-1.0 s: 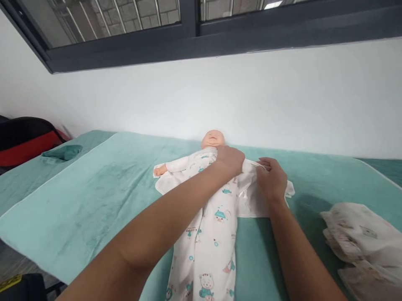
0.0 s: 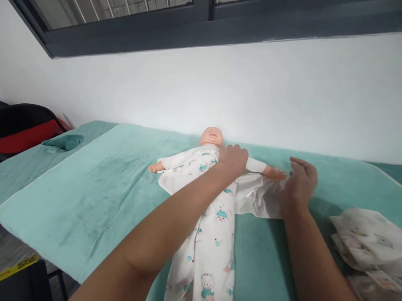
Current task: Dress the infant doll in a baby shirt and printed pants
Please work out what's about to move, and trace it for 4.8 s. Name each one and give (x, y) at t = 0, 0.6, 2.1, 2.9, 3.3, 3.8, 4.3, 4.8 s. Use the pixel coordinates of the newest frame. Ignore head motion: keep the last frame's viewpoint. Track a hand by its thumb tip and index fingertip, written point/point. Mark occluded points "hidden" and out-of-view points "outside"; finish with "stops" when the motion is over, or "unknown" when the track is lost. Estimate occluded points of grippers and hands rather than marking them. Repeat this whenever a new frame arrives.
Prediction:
infant doll: (207, 167) (206, 178) stops
teal-print baby pants: (206, 234) (200, 228) (189, 290) outside outside outside outside hidden
left hand: (241, 163)/(241, 158) (212, 168)/(202, 156) (183, 219)/(178, 216) (182, 259)/(180, 230) outside/(181, 240) outside/(185, 260) outside/(191, 264) outside/(163, 273)

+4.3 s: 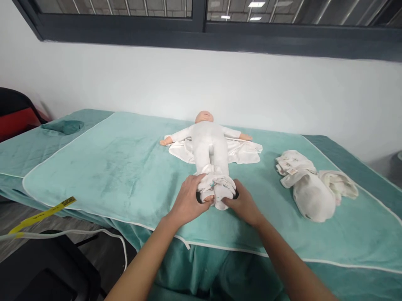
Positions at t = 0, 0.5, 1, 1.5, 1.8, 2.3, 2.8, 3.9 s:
teal-print baby pants: (216, 189) (218, 192) (209, 182) (213, 167) (210, 156) (183, 162) (183, 158) (185, 153)
left hand: (210, 201)/(206, 177) (197, 178)/(199, 165) (183, 195)/(203, 168) (188, 147)/(178, 152) (187, 137)/(175, 145) (149, 97)/(134, 100) (133, 106)/(125, 117) (190, 133)/(164, 96)
right hand: (222, 200)/(223, 190) (238, 183)/(227, 186) (235, 182)/(229, 177) unknown

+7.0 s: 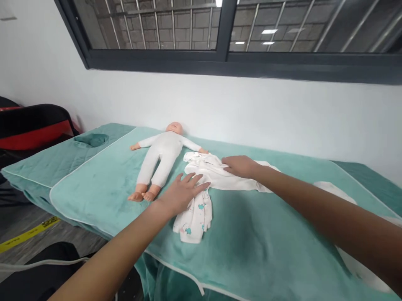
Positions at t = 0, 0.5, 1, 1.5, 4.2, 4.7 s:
teal-print baby pants: (193, 216) (204, 213) (210, 175) (219, 181) hidden hidden
printed baby shirt: (223, 176) (233, 188) (239, 199) (243, 203) hidden hidden
plain white baby shirt: (361, 263) (361, 263) (361, 263) (361, 263) (361, 263) outside
left hand: (185, 195)/(210, 186) (206, 199)/(213, 194) (205, 167)/(207, 157) (219, 166)/(228, 163) unknown
right hand: (225, 170)/(224, 170) (231, 212)/(228, 204) (229, 182)/(225, 176) (254, 188)/(240, 167) (347, 241)/(345, 222) (383, 227)/(376, 223)

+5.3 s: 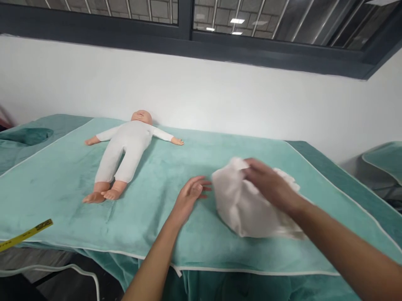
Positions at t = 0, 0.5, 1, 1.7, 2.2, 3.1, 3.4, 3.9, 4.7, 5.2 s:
plain white baby shirt: hidden (237, 206) (230, 203) (246, 207) (244, 236) (277, 278) (269, 230) (261, 268) (241, 200) (239, 201)
pale-print baby pants: (286, 181) (286, 181) (309, 201) (316, 199) stops
left hand: (202, 185)/(205, 179) (202, 187)/(202, 185) (181, 178)/(178, 175) (208, 240)/(220, 230) (191, 180)/(187, 175) (237, 165)/(238, 173) (218, 156)/(238, 156) (222, 157)/(258, 176) (150, 159)/(168, 147) (162, 150)/(167, 146)
right hand: (244, 170)/(237, 171) (264, 188)/(257, 176) (315, 192)/(299, 180) (242, 229)/(247, 233) (214, 189)/(210, 198) (260, 179)/(258, 178) (254, 190)/(242, 178) (266, 206)/(253, 190) (270, 164)/(259, 162) (265, 161)/(260, 163)

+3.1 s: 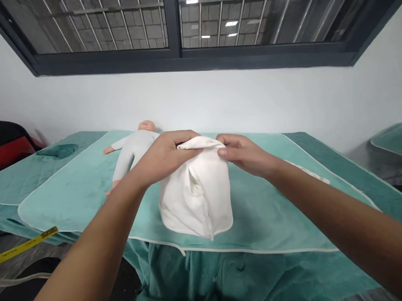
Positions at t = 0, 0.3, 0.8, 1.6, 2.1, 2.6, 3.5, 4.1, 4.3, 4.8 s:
plain white baby shirt: (198, 188) (207, 177) (204, 197) (203, 170) (213, 179) (207, 180) (206, 171) stops
left hand: (202, 148)/(205, 154) (189, 144)/(203, 143) (186, 142)/(205, 150) (151, 154)/(164, 145) (162, 149)/(166, 146) (191, 167)/(193, 163) (193, 159)/(192, 154) (192, 159)/(190, 152) (193, 159)/(190, 154) (192, 159)/(189, 150)
right hand: (216, 155)/(222, 157) (212, 162)/(210, 158) (209, 166)/(212, 163) (248, 152)/(241, 151) (249, 151)/(247, 154) (216, 168)/(215, 164) (216, 159)/(218, 151) (215, 159)/(218, 149) (215, 159)/(218, 150) (212, 161)/(205, 155)

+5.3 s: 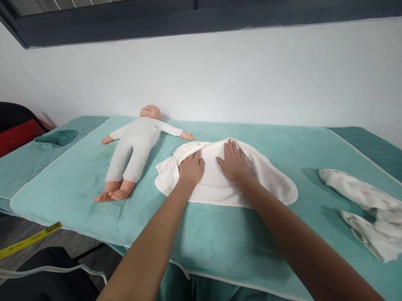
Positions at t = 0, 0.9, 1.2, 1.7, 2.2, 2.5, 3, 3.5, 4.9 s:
left hand: (201, 159)/(200, 150) (203, 162)/(201, 156) (203, 164)/(200, 156) (207, 178)/(207, 166) (205, 213)/(210, 198) (202, 211)/(204, 208) (200, 207)/(197, 212) stops
right hand: (219, 158)/(226, 145) (218, 166)/(221, 156) (216, 172)/(219, 160) (213, 191)/(214, 174) (248, 214)/(243, 208) (247, 209)/(245, 211) (286, 177)/(287, 176) (294, 158)/(297, 165) (290, 158)/(290, 147)

